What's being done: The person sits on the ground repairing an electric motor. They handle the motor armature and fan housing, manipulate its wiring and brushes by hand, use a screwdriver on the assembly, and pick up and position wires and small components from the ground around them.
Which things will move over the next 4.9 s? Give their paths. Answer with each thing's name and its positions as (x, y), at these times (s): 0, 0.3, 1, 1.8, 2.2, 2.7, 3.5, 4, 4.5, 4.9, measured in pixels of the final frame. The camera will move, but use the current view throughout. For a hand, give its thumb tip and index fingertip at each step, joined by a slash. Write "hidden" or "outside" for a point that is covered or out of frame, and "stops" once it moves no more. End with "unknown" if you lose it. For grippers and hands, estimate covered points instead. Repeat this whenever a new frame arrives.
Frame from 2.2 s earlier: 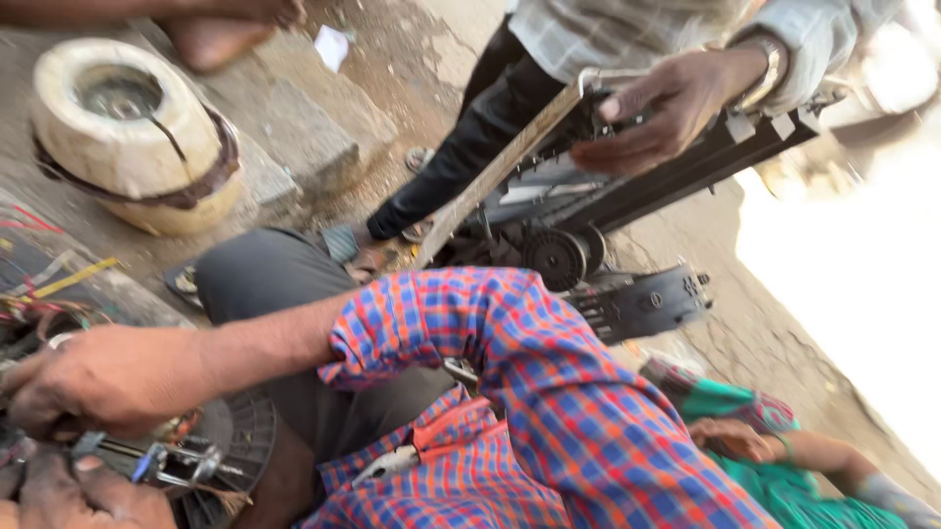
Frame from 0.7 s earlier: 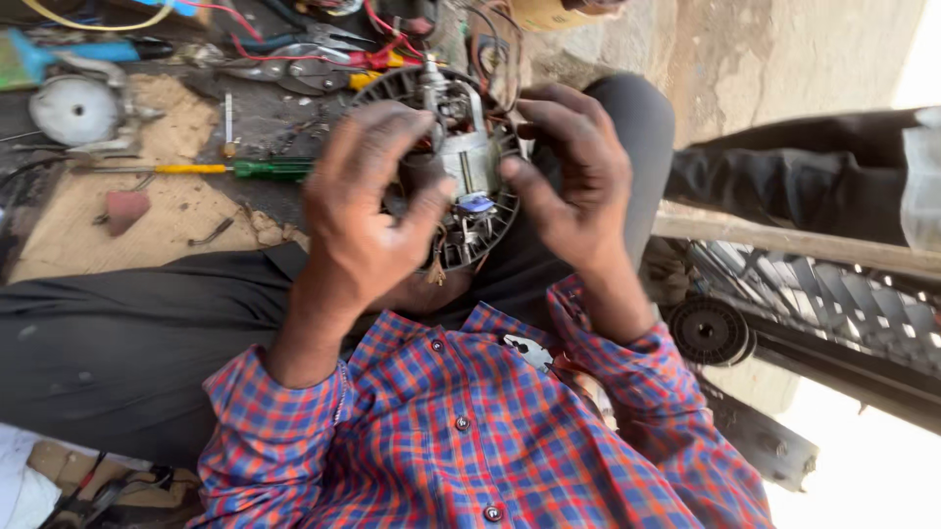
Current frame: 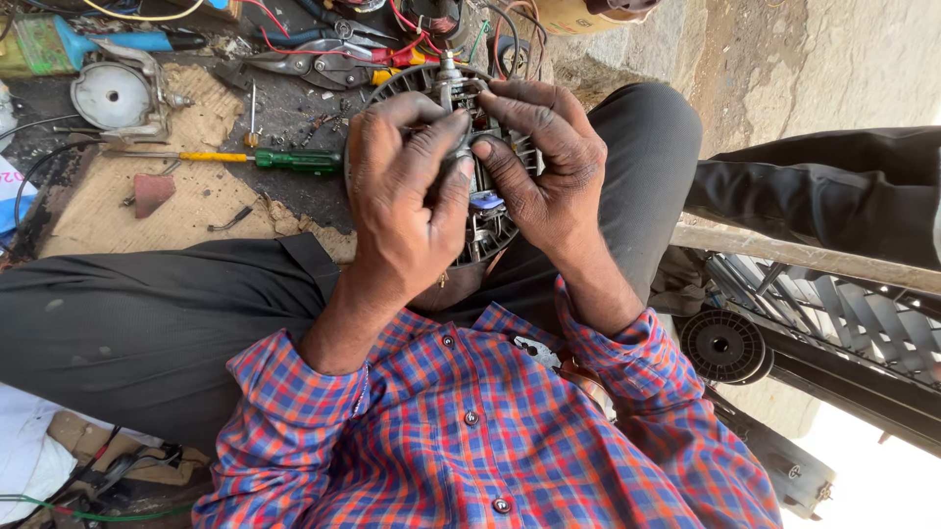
electric motor with copper windings and wires: (470, 159) (472, 154) (477, 160) (464, 160) (490, 168) (505, 217) (488, 200) (491, 176) (488, 168) (505, 159)
left hand: (468, 163)/(458, 111) (466, 162)/(462, 100) (466, 162)/(467, 95) (482, 246)/(408, 156) (519, 284)/(434, 173) (502, 291)/(439, 206) (400, 195)/(459, 181) (451, 216)/(395, 120) (443, 211)/(395, 123) (473, 215)/(422, 138)
right hand: (476, 144)/(491, 95) (478, 146)/(490, 103) (475, 143)/(490, 100) (493, 160)/(487, 118) (504, 226)/(528, 118) (521, 316)/(569, 139) (497, 252)/(476, 139) (483, 212)/(487, 109) (487, 157)/(495, 103) (524, 127)/(509, 114)

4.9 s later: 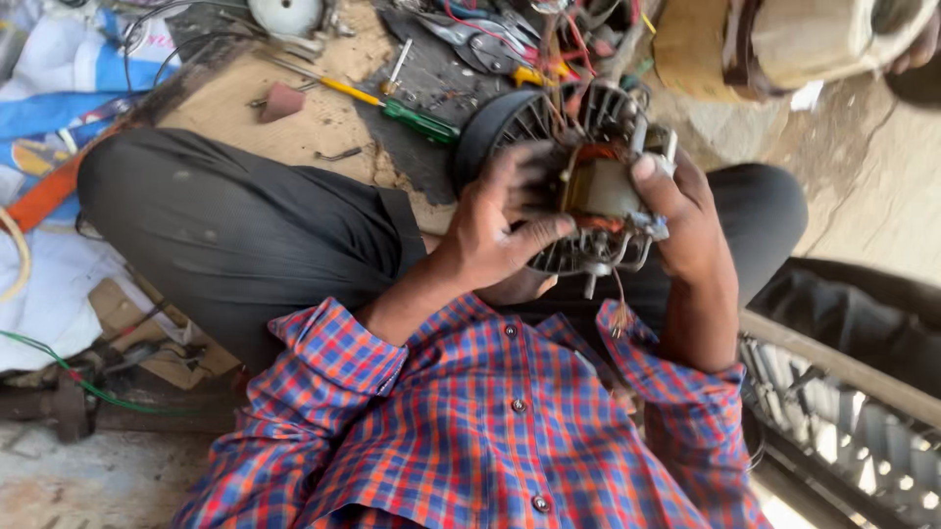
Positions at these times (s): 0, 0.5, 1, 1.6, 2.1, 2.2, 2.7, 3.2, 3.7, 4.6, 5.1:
electric motor with copper windings and wires: (612, 188) (614, 187) (579, 191) (545, 190) (541, 184) (545, 182) (557, 186) (545, 184) (528, 170) (531, 152) (536, 158)
left hand: (564, 229)/(542, 145) (311, 121)/(307, 108) (371, 137)/(365, 124) (582, 88)/(594, 73) (543, 102)/(548, 92) (551, 99)/(556, 88) (557, 93)/(558, 87) (547, 96)/(548, 87) (530, 102)/(539, 74) (517, 74)/(534, 65) (551, 90)/(558, 73)
right hand: (640, 166)/(621, 149) (627, 169)/(641, 149) (584, 190)/(613, 132) (533, 193)/(591, 134) (559, 187)/(586, 130) (564, 186)/(586, 128) (572, 186)/(593, 133) (563, 185)/(586, 126) (534, 170)/(570, 117) (547, 151)/(581, 99) (534, 141)/(608, 56)

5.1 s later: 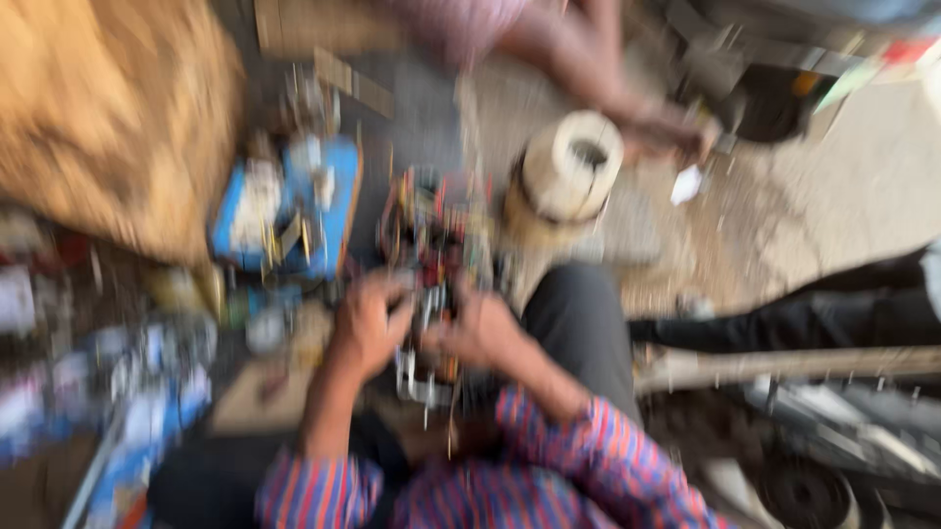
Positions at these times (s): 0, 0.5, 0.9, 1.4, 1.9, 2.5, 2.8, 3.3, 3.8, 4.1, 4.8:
electric motor with copper windings and wires: (432, 341) (455, 358) (457, 352) (455, 367) (451, 366) (451, 367) (453, 368) (458, 366) (459, 368) (457, 366) (478, 362)
left hand: (411, 300)/(411, 289) (438, 309)/(438, 300) (444, 308)/(439, 302) (443, 317)/(439, 311) (424, 327)/(422, 321) (429, 331)/(419, 325) (434, 328)/(426, 324) (445, 324)/(432, 317) (450, 326)/(436, 321) (424, 316)/(424, 310) (506, 426)/(476, 364)
right hand: (426, 332)/(450, 263) (452, 355)/(461, 299) (456, 349)/(460, 301) (450, 364)/(462, 314) (448, 363)/(461, 311) (448, 333)/(446, 322) (448, 332)/(443, 322) (456, 325)/(455, 329) (447, 332)/(451, 328) (452, 329)/(452, 323) (475, 322)/(471, 317)

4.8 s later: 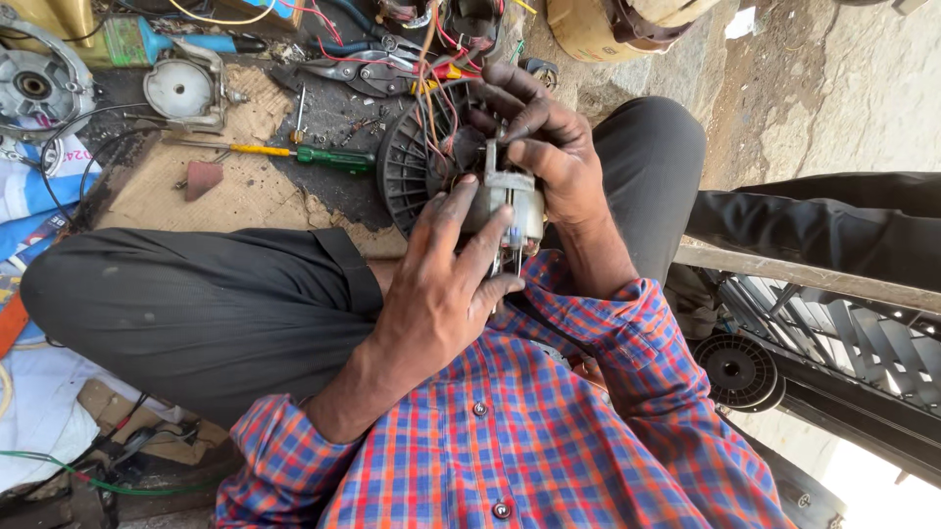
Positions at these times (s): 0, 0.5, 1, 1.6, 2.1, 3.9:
electric motor with copper windings and wires: (504, 206) (511, 214) (516, 215) (515, 219) (532, 217) (507, 229)
left hand: (521, 286)/(507, 209) (443, 206)/(431, 169) (442, 143)/(397, 77) (488, 108)/(481, 115) (522, 171)/(521, 155) (486, 173)/(489, 162)
right hand: (511, 149)/(506, 141) (536, 157)/(533, 144) (542, 161)/(542, 149) (538, 167)/(537, 153) (554, 168)/(553, 157) (518, 174)/(524, 166)

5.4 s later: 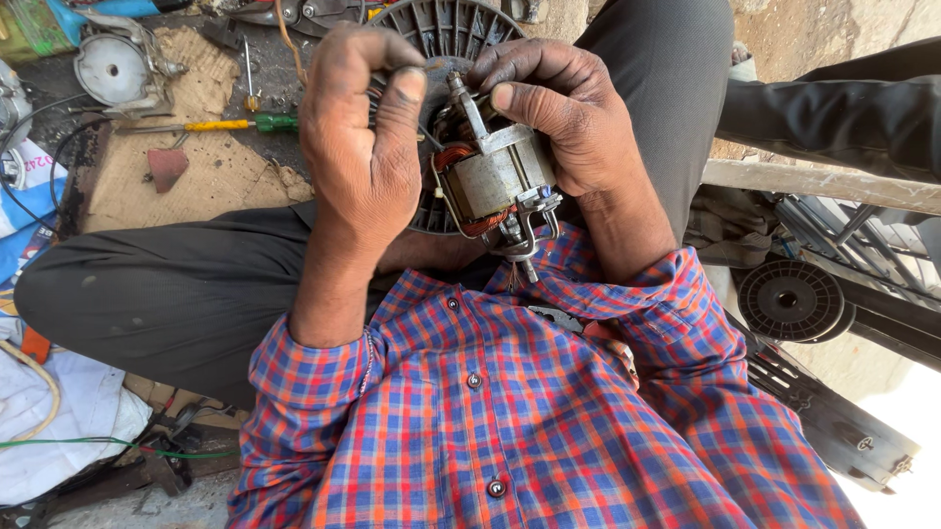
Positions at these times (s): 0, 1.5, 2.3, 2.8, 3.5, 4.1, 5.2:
electric motor with copper windings and wires: (493, 169) (496, 178) (505, 174) (515, 170) (501, 176) (515, 190) (460, 209)
left hand: (423, 72)/(412, 69) (468, 131)/(477, 113) (485, 130)/(490, 110) (507, 110)/(517, 62) (487, 118)/(466, 100) (480, 151)/(459, 120) (450, 234)/(433, 206)
right hand: (503, 98)/(499, 86) (494, 108)/(498, 93) (513, 118)/(517, 93) (517, 116)/(516, 91) (498, 127)/(496, 98) (503, 132)/(491, 113) (459, 225)/(473, 197)

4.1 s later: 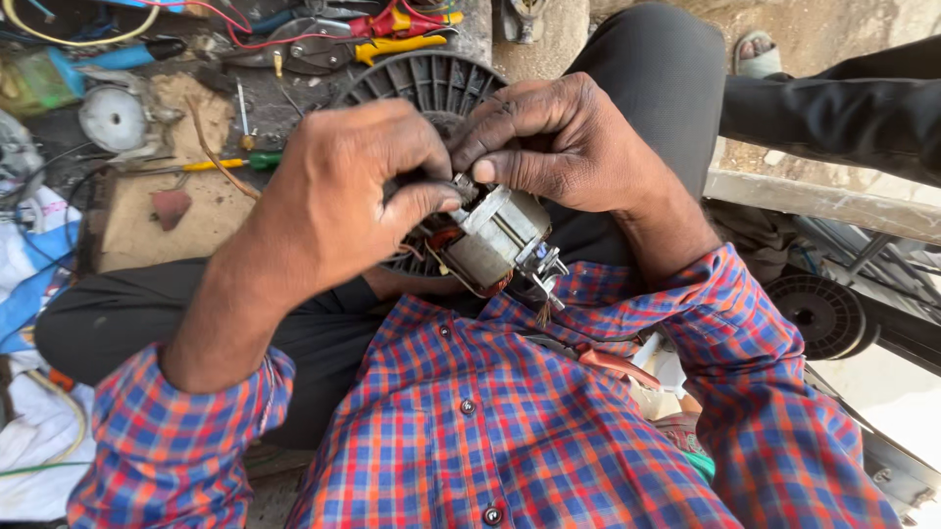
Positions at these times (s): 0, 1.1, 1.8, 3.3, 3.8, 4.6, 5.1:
electric motor with copper windings and wires: (493, 238) (437, 260) (464, 263) (466, 266) (463, 271) (463, 272) (472, 270)
left hand: (456, 201)/(432, 173) (430, 281)/(410, 258) (448, 247)/(432, 232) (446, 246)/(426, 221) (438, 261)/(420, 238) (444, 244)/(425, 231) (451, 232)/(429, 213)
right hand: (480, 179)/(468, 160) (435, 278)/(446, 252) (483, 249)/(483, 231) (468, 258)/(473, 232) (470, 260)/(481, 229) (461, 263)/(462, 228) (466, 256)/(462, 213)

